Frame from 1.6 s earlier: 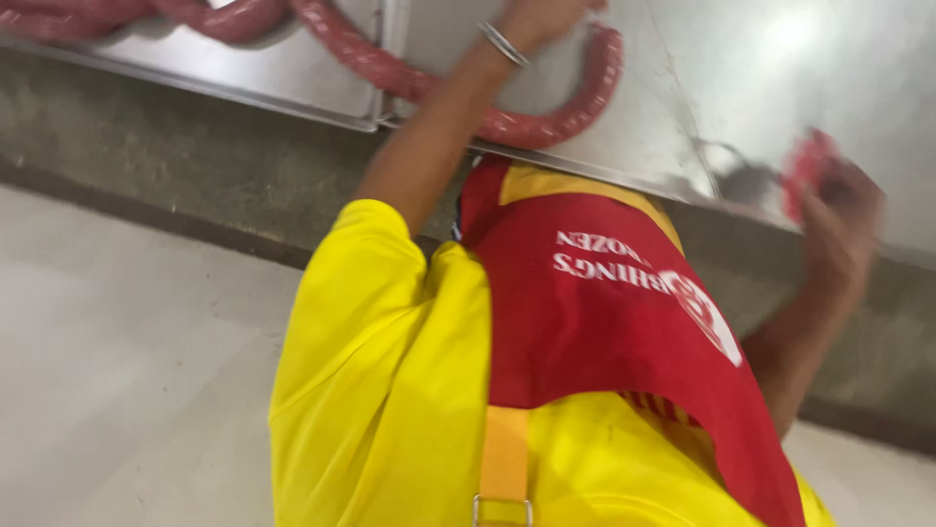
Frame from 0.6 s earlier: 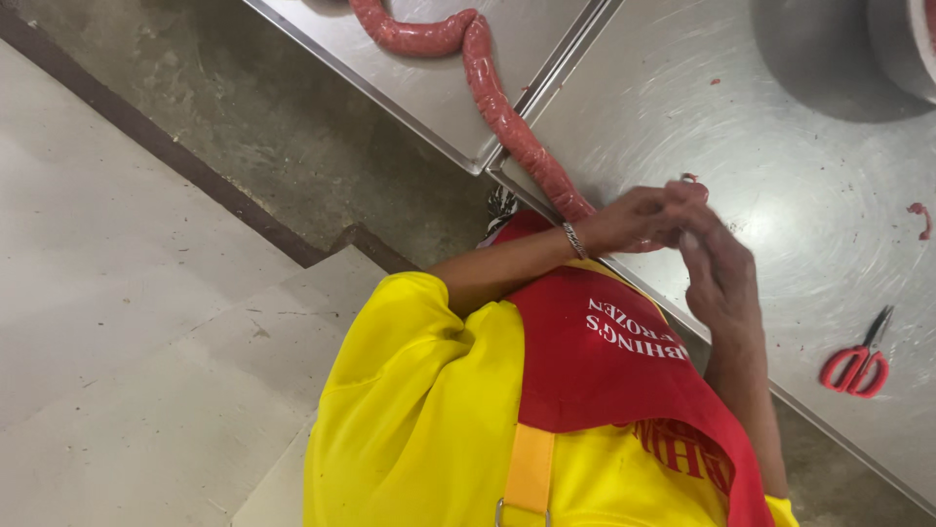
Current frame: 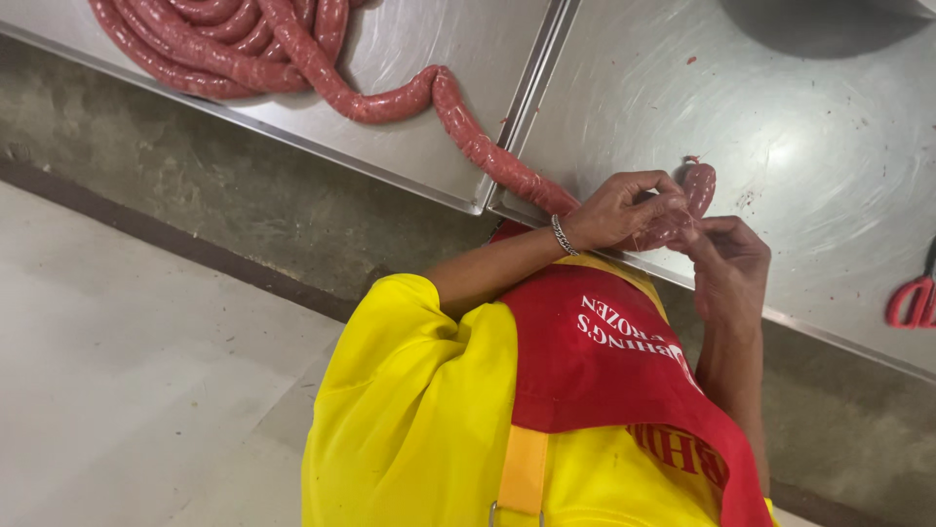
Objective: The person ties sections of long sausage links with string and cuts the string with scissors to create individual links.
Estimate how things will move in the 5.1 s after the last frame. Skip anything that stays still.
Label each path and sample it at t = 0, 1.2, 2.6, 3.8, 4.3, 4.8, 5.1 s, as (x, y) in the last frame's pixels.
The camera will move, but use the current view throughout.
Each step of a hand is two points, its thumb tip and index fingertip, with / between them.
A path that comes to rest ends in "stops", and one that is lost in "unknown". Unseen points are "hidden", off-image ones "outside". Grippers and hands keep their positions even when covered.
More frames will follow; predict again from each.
long red sausage: (519, 176) (489, 139) (609, 214) (585, 199) (545, 195) (532, 191) (536, 191)
thin piece of string: hidden (935, 291) (935, 291) hidden (823, 322) (827, 261) (831, 208)
left hand: (677, 203)/(682, 207) (537, 186)/(536, 165) (584, 238)/(568, 210) (659, 218)/(651, 203) (622, 176)/(635, 193) (636, 151)/(622, 178) (643, 166)/(633, 202)
right hand: (686, 235)/(687, 226) (816, 208)/(879, 173) (646, 245)/(664, 212) unknown

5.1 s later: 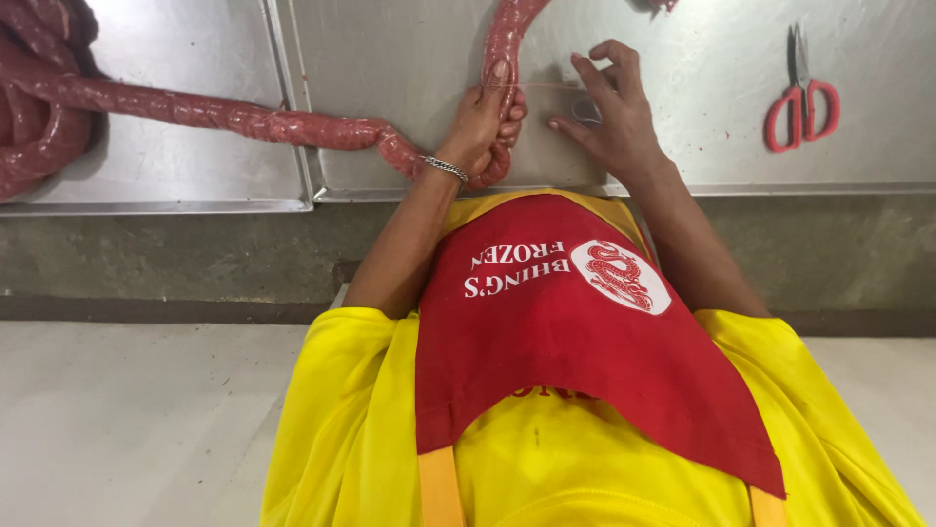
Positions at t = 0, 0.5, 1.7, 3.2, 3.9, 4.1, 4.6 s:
long red sausage: (402, 154) (394, 155) (388, 152) (394, 151) (388, 153) (398, 153) (384, 159)
thin piece of string: (553, 86) (654, 163) (674, 213) (711, 167) (715, 277) (760, 315) (805, 192)
left hand: (498, 62)/(515, 102) (481, 58)/(491, 101) (486, 58)/(487, 94) (500, 77)/(506, 88) (484, 74)/(487, 88) (483, 80)/(487, 93) (478, 94)/(484, 106)
right hand: (556, 113)/(570, 64) (810, 161)/(796, 162) (701, 239)/(708, 238) (511, 50)/(504, 33) (739, 292)/(741, 293) (736, 285)/(738, 297) outside

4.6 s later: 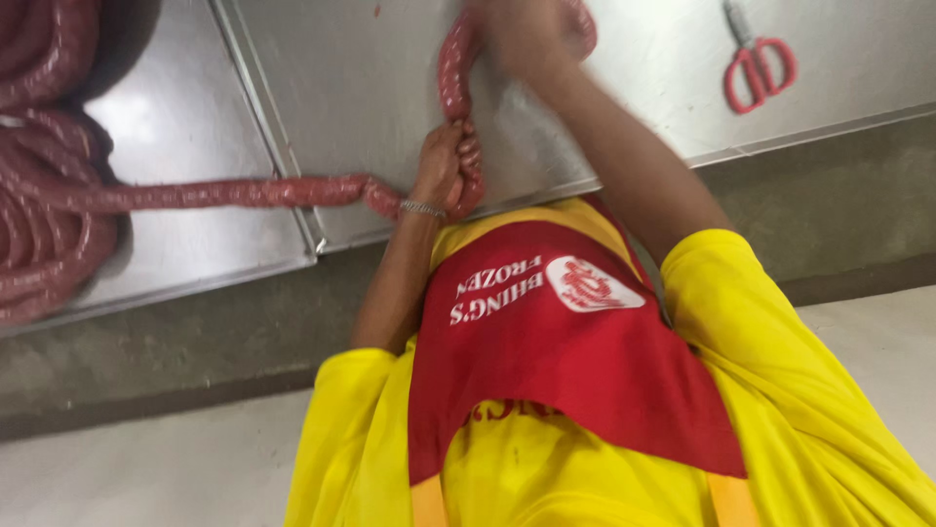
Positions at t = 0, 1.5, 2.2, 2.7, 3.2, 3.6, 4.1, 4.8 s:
long red sausage: (383, 196) (391, 181) (389, 184) (390, 174) (400, 177) (393, 179) (366, 182) (361, 164)
thin piece of string: (724, 152) (741, 127) (737, 175) (836, 196) (756, 204) (701, 209) (639, 215) (745, 206)
left hand: (460, 125)/(467, 134) (467, 111)/(477, 124) (460, 112)/(466, 114) (466, 110)/(468, 105) (480, 127)/(482, 115) (458, 90)/(464, 96) (438, 105)/(440, 102) (478, 120)/(449, 102)
right hand: (487, 30)/(466, 15) (465, 94)/(447, 57) (828, 191)/(787, 181) (766, 227)/(770, 233) (473, 108)/(438, 57) (546, 182)/(515, 156) (735, 239)/(727, 240) (914, 239)/(901, 243)

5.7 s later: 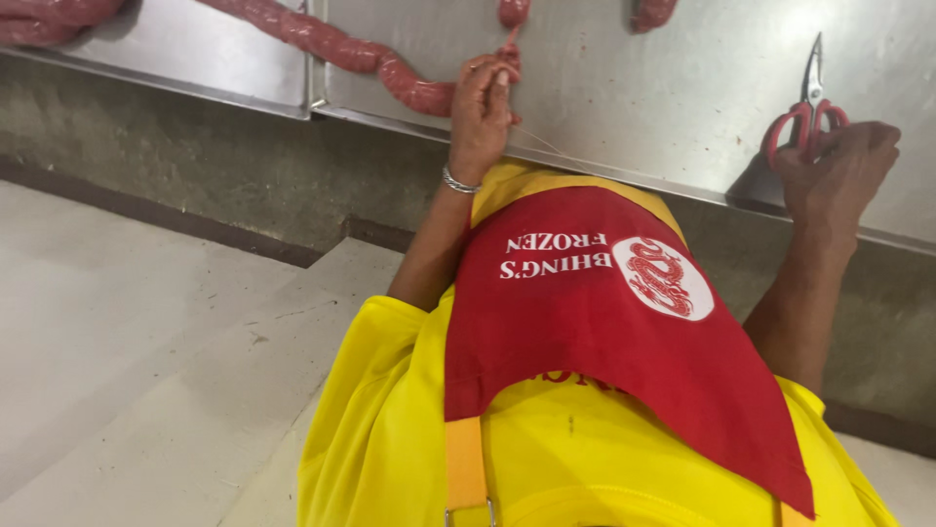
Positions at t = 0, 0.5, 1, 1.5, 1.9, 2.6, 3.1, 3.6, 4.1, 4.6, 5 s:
long red sausage: (421, 94) (423, 104) (434, 102) (405, 98) (405, 98) (405, 98) (405, 98) (430, 87) (376, 111) (410, 101) (431, 108)
red-handled scissors: (810, 111) (592, 108) (586, 108) (766, 110) (872, 138) stops
thin piece of string: (548, 146) (528, 142) (528, 146) hidden hidden hidden hidden (787, 136) hidden hidden hidden
left hand: (503, 73)/(514, 73) (513, 84)/(527, 80) (523, 87)/(534, 93) (524, 87)/(533, 81) (571, 87)/(598, 72) (519, 107)/(535, 105) (534, 101)/(550, 95) (499, 134)/(496, 76) (463, 125)/(433, 104) (475, 118)/(475, 104) (425, 129)/(404, 83)
right hand: (799, 159)/(812, 152) (591, 138)/(628, 108) (587, 139)/(619, 107) (749, 144)/(768, 139) (587, 105)/(569, 96) (530, 123)/(516, 92) (599, 122)/(600, 61) (790, 120)/(824, 105) outside (620, 1)/outside unknown

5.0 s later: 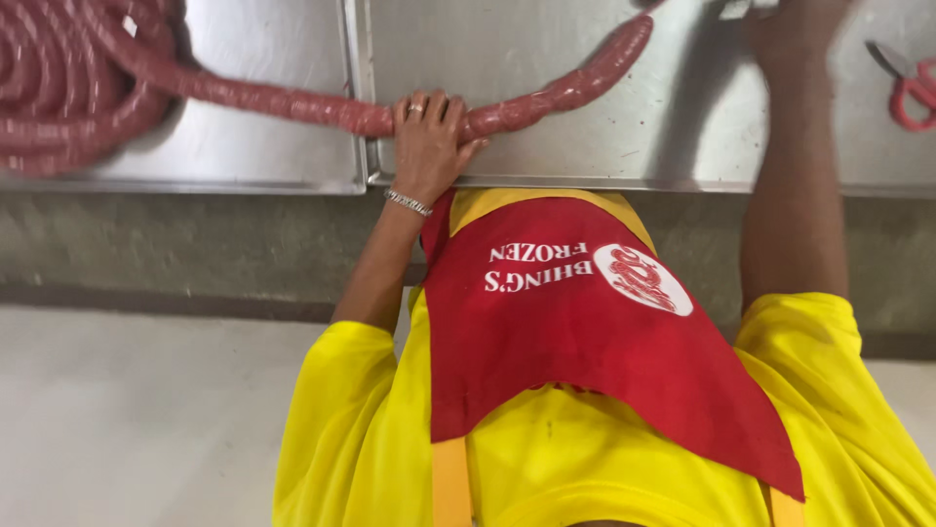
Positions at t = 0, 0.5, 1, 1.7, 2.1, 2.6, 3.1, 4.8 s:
long red sausage: (475, 122) (472, 120) (478, 146) (508, 129) (505, 129) (504, 135) (504, 136) (498, 149)
left hand: (491, 143)/(465, 102) (481, 145)/(453, 103) (486, 159)/(469, 147) (506, 145)/(504, 121) (506, 145)/(511, 136) (500, 146)/(504, 141) (500, 145)/(503, 142) (521, 172)/(485, 146)

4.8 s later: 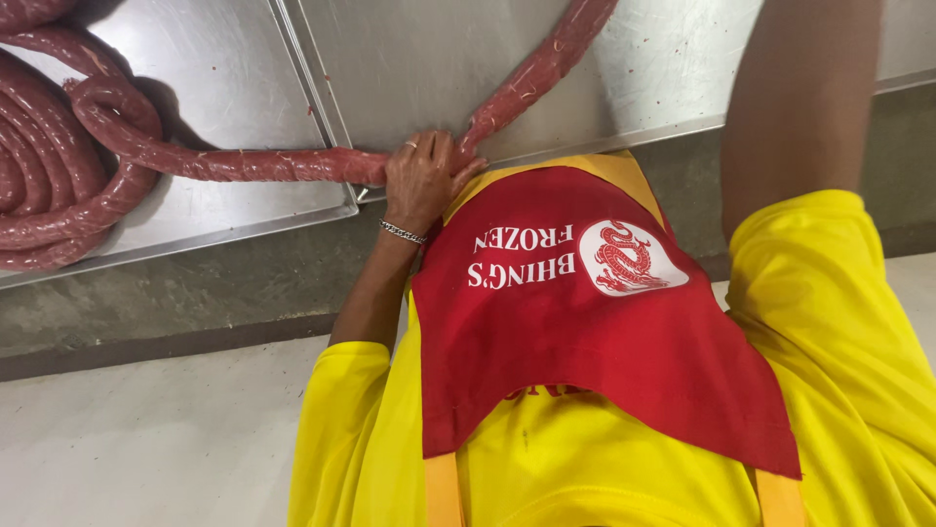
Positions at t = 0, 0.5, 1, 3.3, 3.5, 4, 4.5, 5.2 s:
long red sausage: (471, 139) (466, 137) (437, 147) (378, 184) (367, 174) (364, 163) (432, 161) (431, 149)
left hand: (488, 165)/(447, 145) (460, 160)/(449, 135) (449, 164)/(416, 154) (427, 79)/(456, 106) (448, 102)/(461, 117) (413, 18)/(429, 44) (392, 24)/(409, 41) (398, 33)/(440, 63)

